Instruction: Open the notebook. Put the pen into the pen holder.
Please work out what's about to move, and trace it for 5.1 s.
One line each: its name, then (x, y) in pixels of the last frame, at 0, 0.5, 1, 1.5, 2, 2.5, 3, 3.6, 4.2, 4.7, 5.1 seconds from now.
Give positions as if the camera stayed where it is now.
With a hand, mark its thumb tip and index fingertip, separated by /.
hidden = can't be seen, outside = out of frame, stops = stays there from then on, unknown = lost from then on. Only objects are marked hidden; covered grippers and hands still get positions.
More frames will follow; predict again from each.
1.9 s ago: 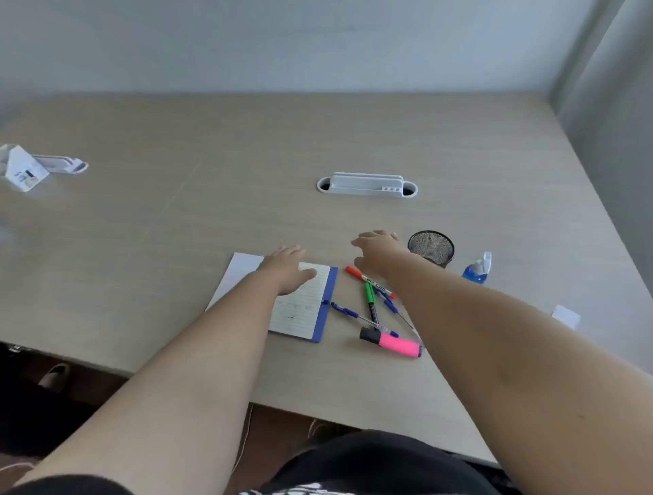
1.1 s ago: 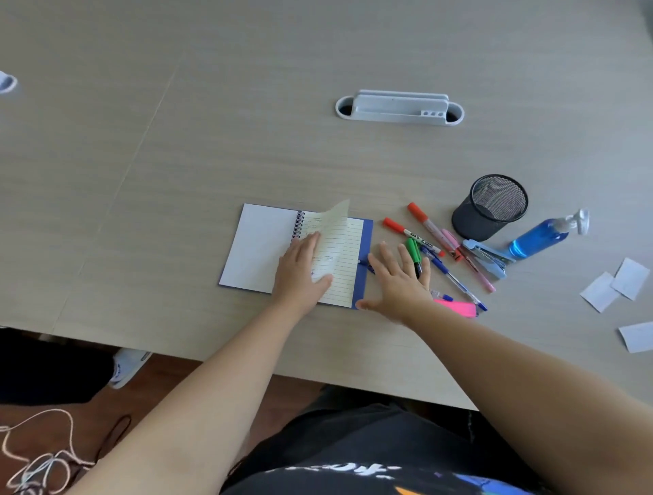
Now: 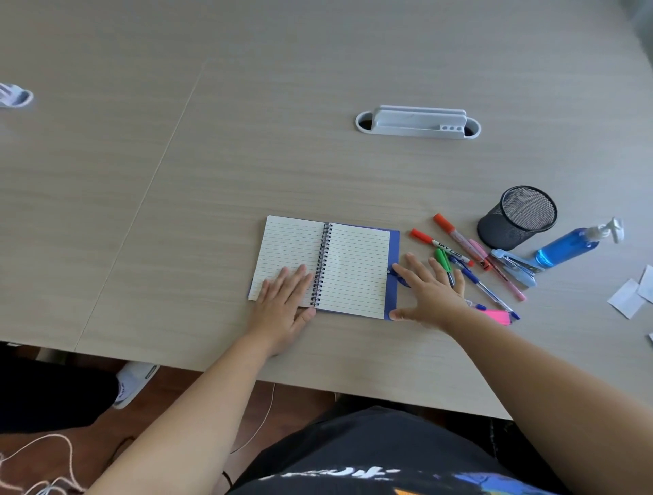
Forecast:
blue ballpoint pen: (439, 290) (439, 290) (439, 290) (441, 279) (536, 190) (555, 202) (586, 179) stops
pink highlighter: (492, 317) (492, 317) (492, 317) (487, 324) (599, 248) (613, 197) (643, 171) stops
red marker with white barrel: (441, 247) (441, 247) (441, 247) (441, 247) (441, 247) (441, 247) (442, 248) (459, 223) (515, 180) (544, 204) (549, 196)
blue ballpoint pen: (486, 289) (486, 289) (486, 289) (486, 289) (486, 289) (486, 289) (488, 277) (556, 232) (550, 218) (553, 210) (553, 210)
green and black marker: (448, 270) (448, 270) (448, 270) (448, 270) (448, 270) (448, 270) (448, 270) (448, 270) (448, 270) (448, 270) (458, 282)
left hand: (312, 307)/(310, 273) (319, 297)/(312, 265) (408, 289)/(416, 269) (416, 273)/(418, 268) (495, 193)/(499, 183) (512, 203)/(521, 191) (426, 243)/(432, 229) (457, 214)/(457, 212) (510, 171)/(508, 163) (545, 179)/(535, 175) (457, 253)/(464, 250)
right hand: (388, 313)/(395, 261) (403, 288)/(417, 243) (480, 296)/(469, 280) (484, 328)/(478, 318) (553, 259)/(557, 245) (551, 216)/(554, 207) (498, 283)/(490, 270) (541, 255)/(543, 239) (544, 224)/(540, 213) (520, 271)/(514, 259) (491, 267)/(482, 254)

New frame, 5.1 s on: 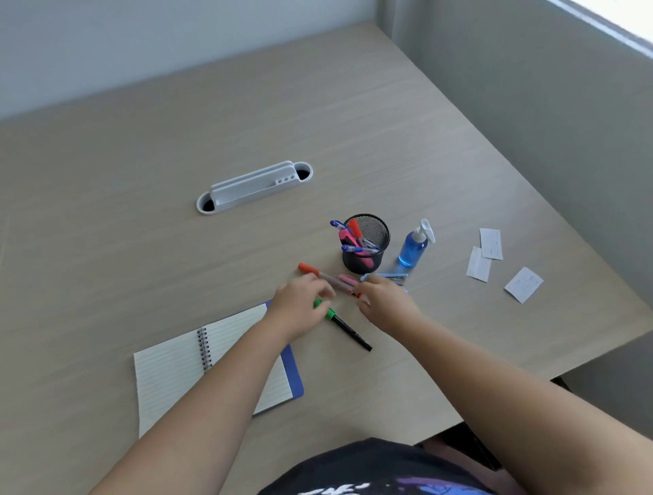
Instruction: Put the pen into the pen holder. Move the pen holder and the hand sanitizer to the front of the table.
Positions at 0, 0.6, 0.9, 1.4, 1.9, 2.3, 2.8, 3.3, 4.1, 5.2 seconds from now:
green and black marker: (343, 325) (312, 304) (327, 227) (350, 211) (255, 186) stops
orange-capped marker: (331, 280) (325, 274) (402, 232) (359, 239) stops
light pink pen: (355, 285) (355, 285) (355, 285) (355, 285) (365, 287) (378, 305) (389, 220) (261, 170) stops
light blue stapler: (388, 278) (388, 278) (388, 278) (388, 278) (388, 278) (388, 278) (388, 278) (388, 278) (395, 268) (353, 260)
black mesh pen holder: (364, 244) (364, 244) (364, 244) (364, 244) (364, 244) (364, 244) (364, 244) (364, 244) (364, 244) (341, 248)
left hand: (327, 302)/(333, 294) (303, 306)/(301, 297) (321, 224)/(311, 203) (348, 200)/(339, 188) (330, 217)/(329, 211) (360, 242)/(346, 216) (350, 232)/(335, 206) (345, 238)/(337, 213) (351, 235)/(338, 214) (322, 250)/(316, 238)
right hand: (363, 298)/(354, 286) (348, 292)/(341, 279) (395, 232)/(393, 226) (401, 267)/(391, 249) (380, 314)/(379, 306) (395, 314)/(384, 305) (386, 233)/(385, 227) (381, 251)/(381, 231) (390, 279)/(389, 262) (378, 257)/(361, 238)

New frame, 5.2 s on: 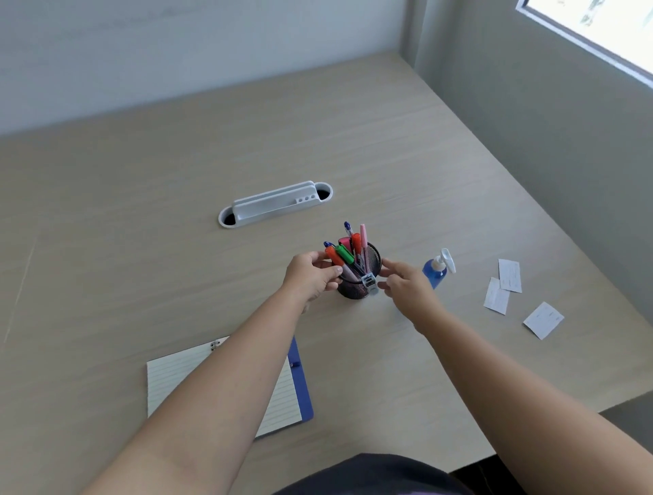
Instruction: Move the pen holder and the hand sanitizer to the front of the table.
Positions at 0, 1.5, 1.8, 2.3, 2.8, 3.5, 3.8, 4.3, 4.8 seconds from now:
blue spiral notebook: (222, 391) (222, 391) (222, 391) (222, 391) (220, 371) (212, 278) (212, 268) stops
light blue stapler: (370, 284) (297, 215) stops
black mesh pen holder: (358, 270) (287, 214) stops
left hand: (339, 272)/(334, 259) (265, 214)/(265, 206) (265, 251)/(264, 243) (238, 384)/(224, 355) (241, 416)/(232, 374) (225, 310)/(223, 285) (220, 299)/(220, 277) (269, 325)/(269, 302) (328, 306)/(316, 278)
right hand: (396, 283)/(379, 262) (315, 213)/(298, 205) (320, 244)/(312, 234) (301, 384)/(287, 353) (290, 395)/(278, 361) (275, 288)/(266, 285) (272, 282)/(265, 282) (343, 318)/(331, 318) (410, 289)/(441, 271)

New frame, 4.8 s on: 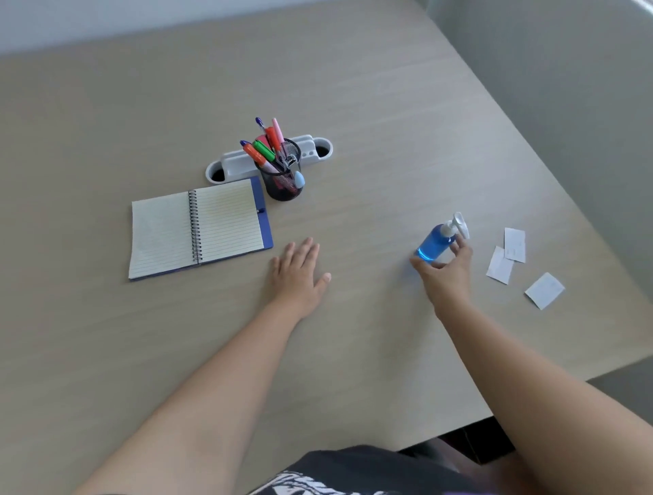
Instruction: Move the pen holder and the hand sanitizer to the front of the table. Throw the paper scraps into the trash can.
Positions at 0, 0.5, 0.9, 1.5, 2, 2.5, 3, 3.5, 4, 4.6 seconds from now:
blue hand sanitizer pump bottle: (438, 241) (375, 203) (325, 165) (317, 149) (312, 154) stops
white paper scrap: (501, 265) (501, 265) (501, 265) (501, 265) (501, 265) (501, 265) (499, 266) (491, 270) (490, 280) (633, 408)
white paper scrap: (515, 245) (515, 245) (515, 245) (515, 245) (515, 245) (515, 245) (515, 245) (512, 264) (528, 286) (652, 413)
white paper scrap: (545, 291) (545, 291) (545, 291) (545, 291) (545, 291) (545, 291) (539, 292) (515, 246) (539, 268) outside
left hand: (327, 272)/(314, 242) (318, 263)/(311, 238) (319, 265)/(312, 240) (319, 265)/(312, 240) (340, 262)/(332, 241) (489, 279)/(482, 240) (517, 282)/(510, 247) (508, 291)/(495, 256) (491, 272)/(500, 264) outside
right hand: (415, 256)/(448, 238) (364, 213)/(376, 187) (318, 181)/(326, 162) (314, 165)/(319, 143) (437, 221)/(452, 197) (543, 287)/(561, 262) (541, 295)/(555, 281) (521, 261)/(520, 228) (542, 283)/(549, 278) outside

